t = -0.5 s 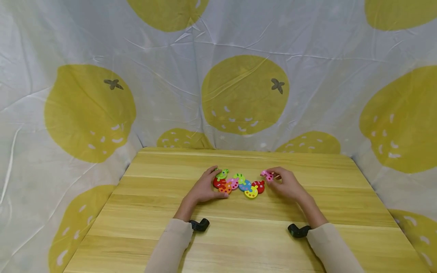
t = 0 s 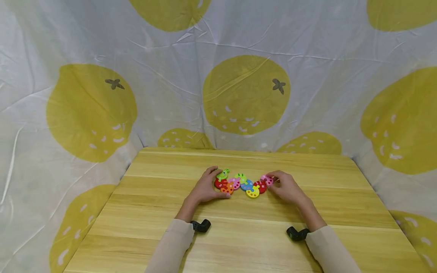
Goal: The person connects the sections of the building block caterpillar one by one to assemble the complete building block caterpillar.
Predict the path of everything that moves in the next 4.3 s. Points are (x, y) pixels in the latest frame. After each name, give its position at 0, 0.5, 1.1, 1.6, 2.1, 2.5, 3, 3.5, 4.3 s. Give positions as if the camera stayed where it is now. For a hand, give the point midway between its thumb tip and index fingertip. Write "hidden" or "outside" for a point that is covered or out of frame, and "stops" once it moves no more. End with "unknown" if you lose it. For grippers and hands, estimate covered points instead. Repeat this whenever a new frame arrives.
orange caterpillar tail block: hidden hidden hidden hidden (291, 184) (290, 184) (290, 184) (282, 183) (275, 183)
right hand: (263, 182) (263, 183) (263, 183) (266, 181) (282, 182) (286, 185) (286, 185) (278, 184) (270, 185)

